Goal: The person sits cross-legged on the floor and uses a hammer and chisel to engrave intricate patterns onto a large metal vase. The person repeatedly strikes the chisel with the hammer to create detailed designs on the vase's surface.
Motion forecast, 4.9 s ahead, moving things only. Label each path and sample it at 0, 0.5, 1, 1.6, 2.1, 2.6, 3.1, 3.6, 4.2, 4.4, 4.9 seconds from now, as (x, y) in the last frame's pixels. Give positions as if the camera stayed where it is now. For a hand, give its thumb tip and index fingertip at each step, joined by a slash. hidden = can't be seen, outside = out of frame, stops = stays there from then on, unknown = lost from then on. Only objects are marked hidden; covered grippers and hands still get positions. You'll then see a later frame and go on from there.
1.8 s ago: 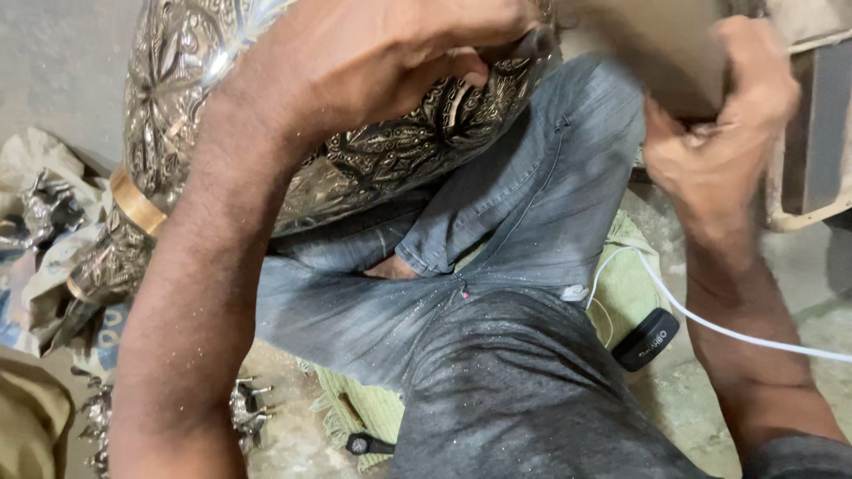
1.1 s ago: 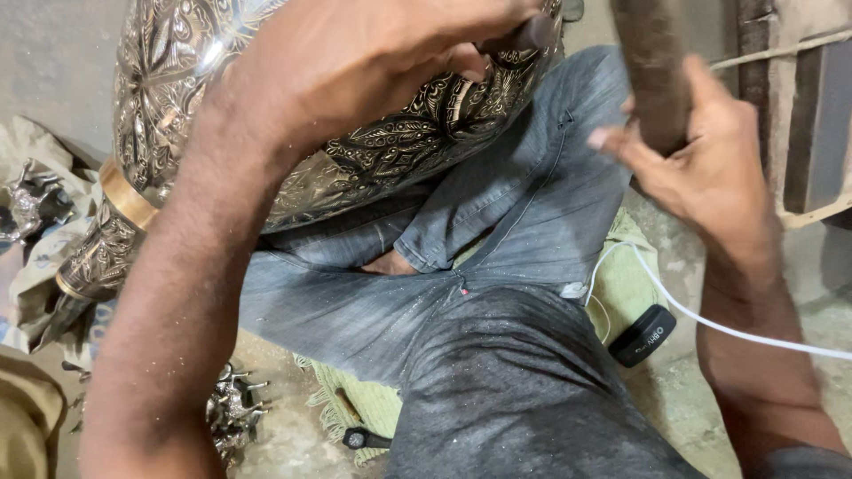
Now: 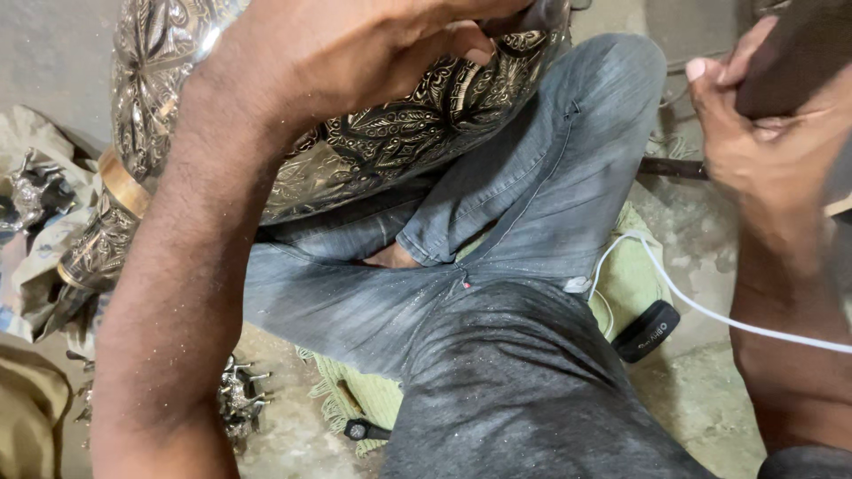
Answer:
wooden striking stick: (799, 56) (710, 46) (652, 34) (726, 11) (506, 133) (597, 47) (571, 40) (726, 17) (655, 26) (732, 22) (659, 42)
small metal chisel: (522, 19) hidden hidden (173, 322) (186, 301) (367, 69) (374, 72) (368, 82) (375, 85) (379, 82) (384, 84)
left hand: (477, 54)/(496, 10) (450, 36)/(466, 18) (256, 4)/outside (196, 313)/(181, 310) (215, 300)/(181, 291) (394, 88)/(376, 48) (385, 91)/(372, 54) (380, 94)/(359, 78) (377, 98)/(372, 83) (380, 91)/(375, 84) (374, 95)/(374, 80)
right hand: (705, 81)/(719, 76) (695, 97)/(719, 75) (683, 97)/(696, 62) (613, 127)/(637, 117) (544, 220)/(546, 184) (599, 174)/(610, 149) (628, 114)/(640, 58) (626, 94)/(650, 54) (607, 91)/(630, 61) (610, 88)/(632, 62) (601, 84)/(620, 65)

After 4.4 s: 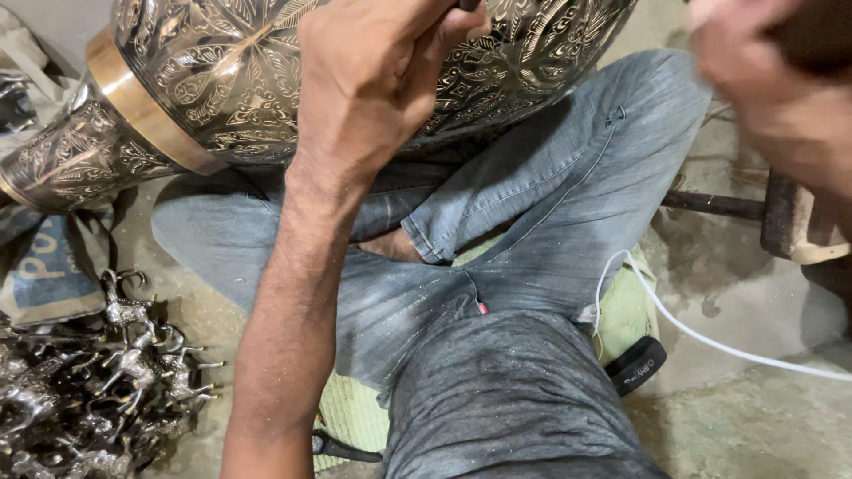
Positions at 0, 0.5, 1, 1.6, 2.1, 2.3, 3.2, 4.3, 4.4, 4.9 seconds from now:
wooden striking stick: (815, 29) (732, 44) (758, 51) (776, 51) (649, 48) (708, 60) (608, 47) (577, 64) (750, 96) (641, 94)
small metal chisel: (467, 5) (473, 9) (486, 9) (504, 15) (518, 21) (516, 23) hidden hidden (534, 70) hidden
left hand: (462, 20)/(466, 3) (451, 26)/outside (450, 32)/(467, 9) (469, 47)/outside (475, 51)/outside (477, 52)/outside (494, 51)/(536, 15) (513, 79)/(563, 41) (501, 78)/(545, 44) outside
right hand: (674, 85)/(698, 63) (665, 79)/(684, 64) (650, 65)/(675, 56) (676, 84)/(692, 43) (668, 97)/(683, 62) (669, 82)/(684, 72) (658, 96)/(686, 72) (632, 124)/(646, 106) (661, 110)/(735, 77) (613, 164)/(631, 152)

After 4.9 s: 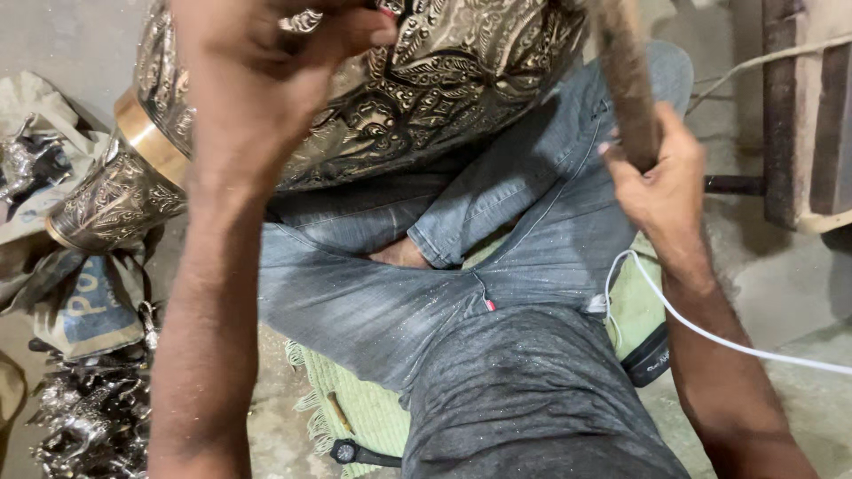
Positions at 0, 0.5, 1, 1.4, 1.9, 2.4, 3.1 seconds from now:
wooden striking stick: (626, 77) (643, 107) (645, 88) (756, 88) (682, 81) (691, 79) (660, 80)
left hand: (362, 8)/outside (444, 32)/(443, 15) (447, 49)/(450, 32) (429, 43)/(442, 30) (443, 42)/(449, 28) (441, 45)/(445, 41) (451, 57)/(464, 37)
right hand: (605, 150)/(622, 137) (583, 194)/(602, 186) (637, 137)/(666, 112) (642, 123)/(662, 94) (634, 125)/(648, 94) (637, 122)/(653, 85) (629, 98)/(644, 55)

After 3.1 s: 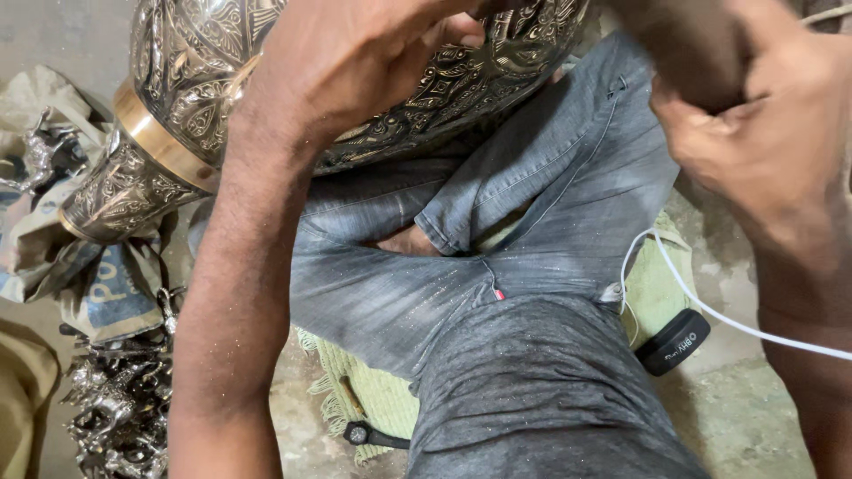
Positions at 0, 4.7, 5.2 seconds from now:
wooden striking stick: (686, 47) (665, 79) (741, 118)
right hand: (650, 68)/(667, 18) (630, 144)/(642, 121) (628, 153)/(648, 155)

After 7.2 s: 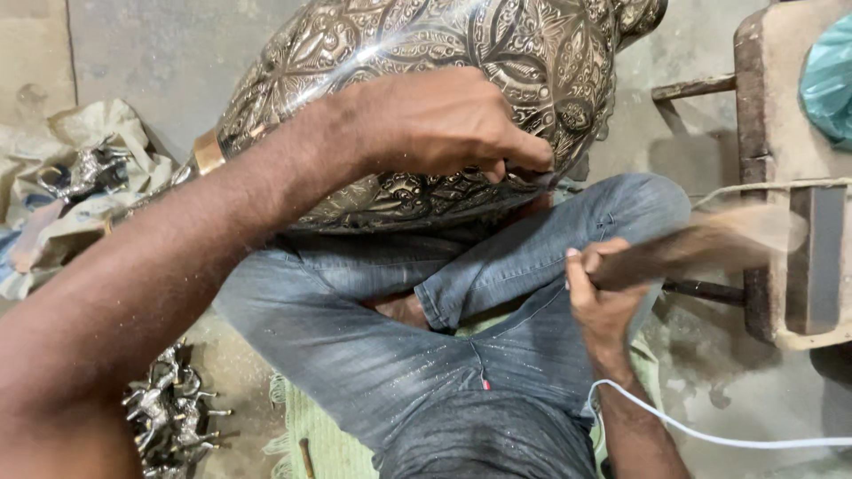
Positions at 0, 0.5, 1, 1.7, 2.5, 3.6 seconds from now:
wooden striking stick: (692, 246) (578, 212) (606, 222) (648, 175) (627, 165) (629, 169)
small metal chisel: (530, 173) (525, 170) (523, 170) (518, 118) hidden hidden
left hand: (511, 172)/(525, 157) (511, 157)/(531, 156) (510, 146)/(528, 150) (473, 124)/(508, 104) (446, 116)/(480, 107) (454, 120)/(482, 116)
right hand: (568, 255)/(579, 260) (560, 248)/(575, 258) (567, 252)/(579, 264) (640, 227)/(658, 213) (623, 184)/(643, 168) (645, 201)/(654, 171)

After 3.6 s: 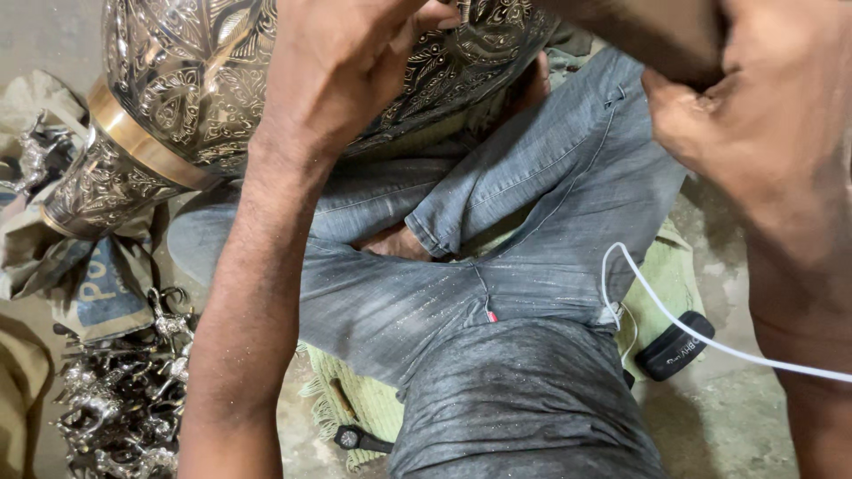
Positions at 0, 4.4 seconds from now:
wooden striking stick: (646, 33) (613, 70)
right hand: (670, 76)/(681, 29) (607, 99)/(632, 89)

